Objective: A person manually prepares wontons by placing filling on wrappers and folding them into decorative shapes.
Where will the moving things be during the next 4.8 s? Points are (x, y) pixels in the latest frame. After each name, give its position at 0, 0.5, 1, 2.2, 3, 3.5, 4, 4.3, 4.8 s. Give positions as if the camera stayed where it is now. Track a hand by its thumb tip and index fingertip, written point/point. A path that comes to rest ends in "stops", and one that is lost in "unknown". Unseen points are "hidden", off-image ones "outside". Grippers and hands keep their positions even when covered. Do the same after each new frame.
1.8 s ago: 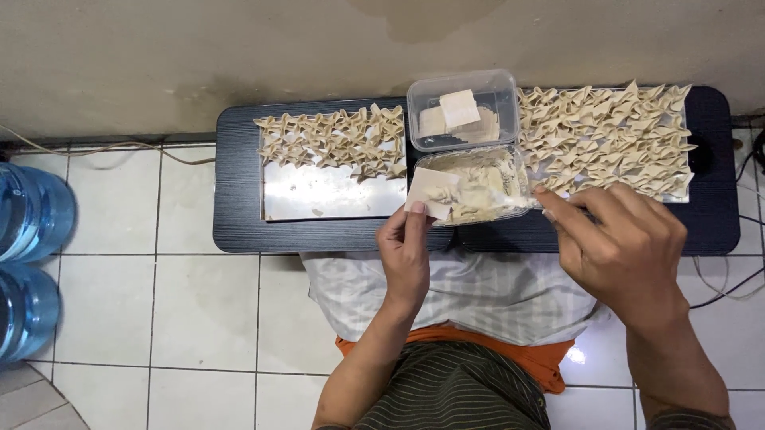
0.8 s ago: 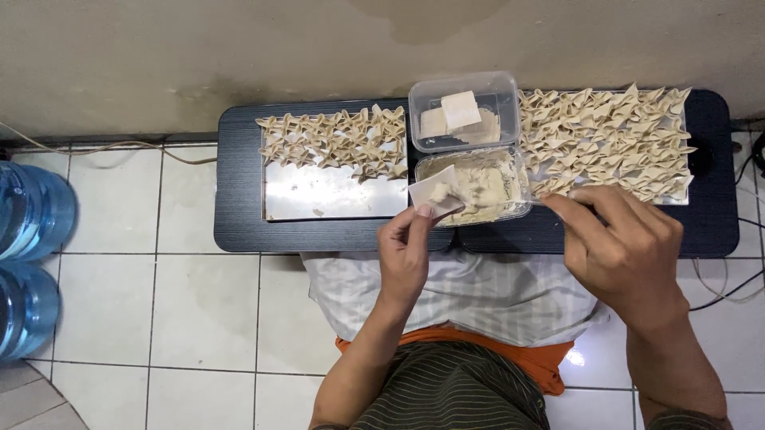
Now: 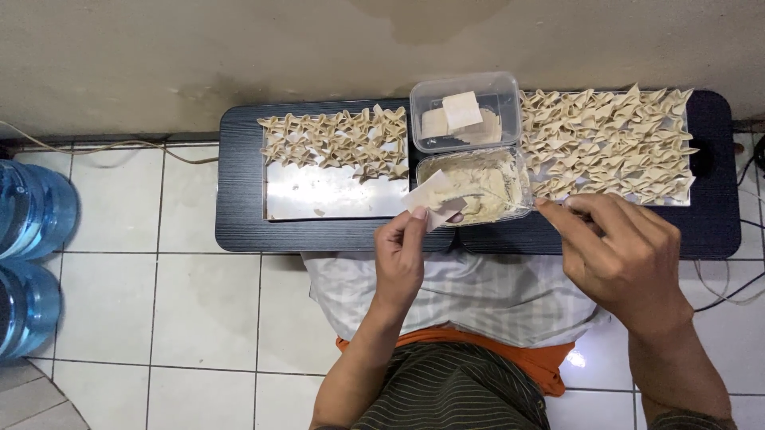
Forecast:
left hand: (421, 213)/(428, 246) (416, 210)/(426, 240) (420, 213)/(429, 240) (415, 214)/(431, 227) (420, 211)/(443, 216) (426, 213)/(449, 220) (422, 212)/(452, 208) (419, 211)/(444, 201) (420, 209)/(440, 215)
right hand: (579, 217)/(546, 204) (593, 221)/(547, 199) (596, 220)/(544, 203) (588, 221)/(547, 204) (594, 228)/(552, 204) (595, 216)/(557, 204) (597, 215)/(566, 204) (594, 230)/(550, 205) (589, 224)/(552, 201)

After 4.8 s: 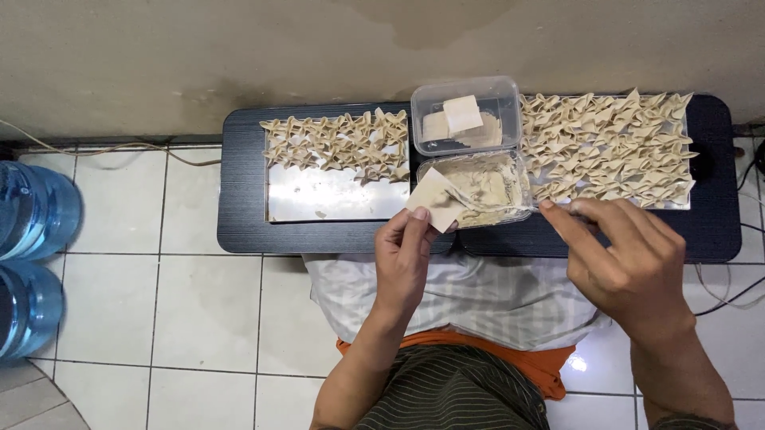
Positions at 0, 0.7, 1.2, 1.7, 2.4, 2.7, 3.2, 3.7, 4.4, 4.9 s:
metal fork: (526, 208) (530, 205) (532, 206) (530, 208) (526, 211) (529, 211) (536, 195) (527, 197) (543, 209) (543, 209)
wonton wrapper with filling: (438, 199) (433, 203) (438, 200) (432, 199) (432, 200) (422, 192) (433, 195) (439, 197) (460, 206) (460, 205)
left hand: (421, 212)/(441, 218) (418, 212)/(432, 227) (423, 214)/(447, 220) (421, 218)/(436, 224) (412, 211)/(436, 208) (401, 202)/(423, 199) (413, 206)/(433, 210) (422, 204)/(435, 194) (440, 212)/(454, 204) (448, 218)/(457, 203)
right hand: (589, 228)/(552, 205) (588, 222)/(562, 208) (601, 222)/(562, 205) (596, 229)/(555, 208) (589, 222)/(550, 216) (601, 224)/(561, 210) (590, 211)/(556, 188) (546, 203)/(524, 199) (483, 218)/(488, 184) (483, 213)/(484, 198)

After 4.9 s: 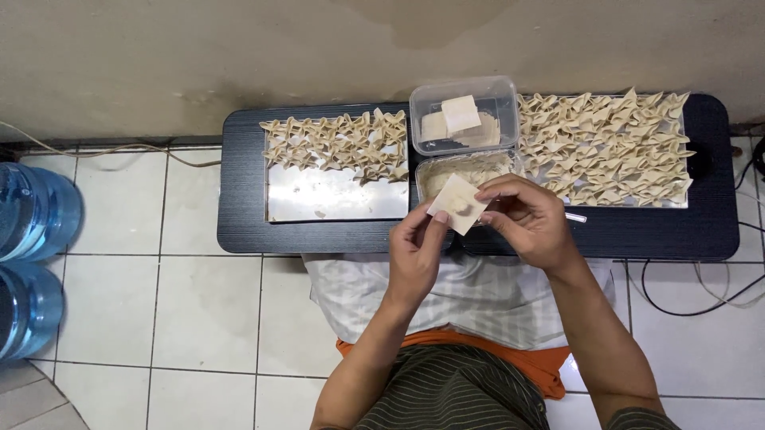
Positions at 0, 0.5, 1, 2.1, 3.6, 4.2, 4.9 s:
wonton wrapper with filling: (458, 204) (468, 204) (466, 206) (456, 208) (456, 216) (450, 222) (451, 230)
left hand: (447, 217)/(455, 202) (448, 222)/(446, 188) (445, 226)/(444, 194) (444, 229)/(436, 195) (447, 227)/(439, 212) (447, 234)/(434, 216) (446, 238)/(442, 228)
right hand: (481, 212)/(482, 198) (490, 210)/(491, 195) (489, 213)/(488, 199) (477, 215)/(480, 203) (474, 219)/(478, 205) (466, 227)/(471, 213) (462, 234)/(466, 221)

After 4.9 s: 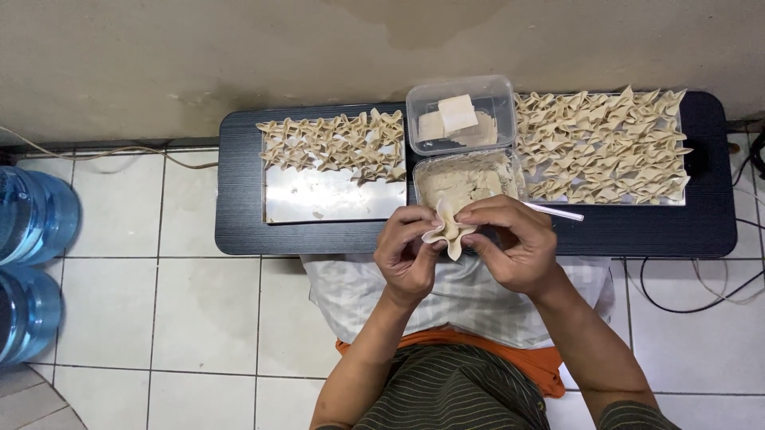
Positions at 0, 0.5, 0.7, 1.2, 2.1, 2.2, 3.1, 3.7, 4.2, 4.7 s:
right hand: (461, 234)/(464, 220) (459, 233)/(460, 224) (458, 233)/(459, 224) (457, 237)/(461, 228) (457, 239)/(465, 231) (458, 238)/(467, 230) (450, 237)/(459, 220) (456, 238)/(459, 221) (454, 235)/(459, 219) (456, 218)/(445, 200)

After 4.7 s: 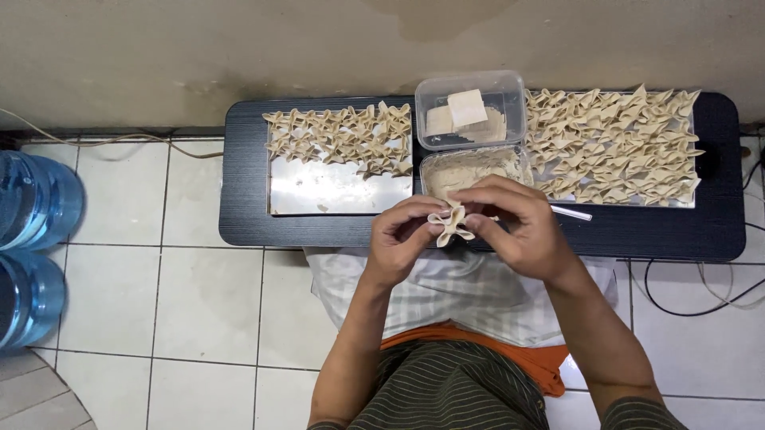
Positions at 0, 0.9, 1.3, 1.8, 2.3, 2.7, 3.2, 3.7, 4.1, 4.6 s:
wonton wrapper with filling: (451, 223) (440, 221) (440, 223) (440, 223) (441, 233) (409, 218) (347, 170) (358, 165) stops
left hand: (443, 228)/(445, 215) (436, 225)/(431, 214) (436, 227)/(434, 215) (435, 227)/(435, 217) (436, 233)/(437, 225) (399, 218)/(401, 198) (332, 203)/(339, 196) (332, 203)/(341, 198) (335, 203)/(345, 198) (355, 201)/(367, 198)
right hand: (465, 216)/(453, 198) (448, 228)/(449, 215) (447, 222)/(448, 217) (446, 219)/(448, 219) (459, 216)/(451, 222) (422, 206)/(417, 206) (351, 161)/(353, 161) (367, 158)/(370, 158) (397, 126)/(393, 119) (482, 125)/(476, 104)

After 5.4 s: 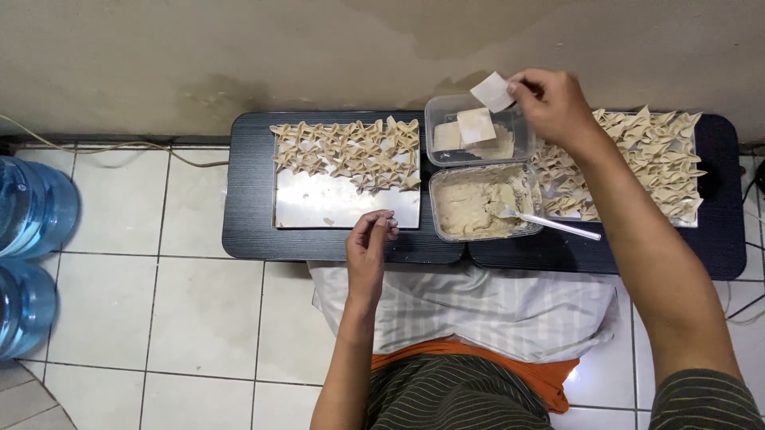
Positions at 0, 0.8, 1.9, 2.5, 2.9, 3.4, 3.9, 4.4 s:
metal fork: (549, 223) (549, 223) (544, 190) (545, 189) (550, 188) (576, 191) (532, 212) (537, 200)
square wonton wrapper: (493, 92) (480, 195) (461, 193) stops
left hand: (383, 221)/(393, 214) (464, 194)/(473, 189) (447, 196)/(451, 184) stops
right hand: (514, 89)/(507, 89) (513, 214)/(508, 195) (544, 187)/(536, 190) (554, 177)/(540, 185) (561, 177)/(545, 181) (585, 182)/(565, 182) (527, 207)/(518, 209) (535, 195)/(520, 199)

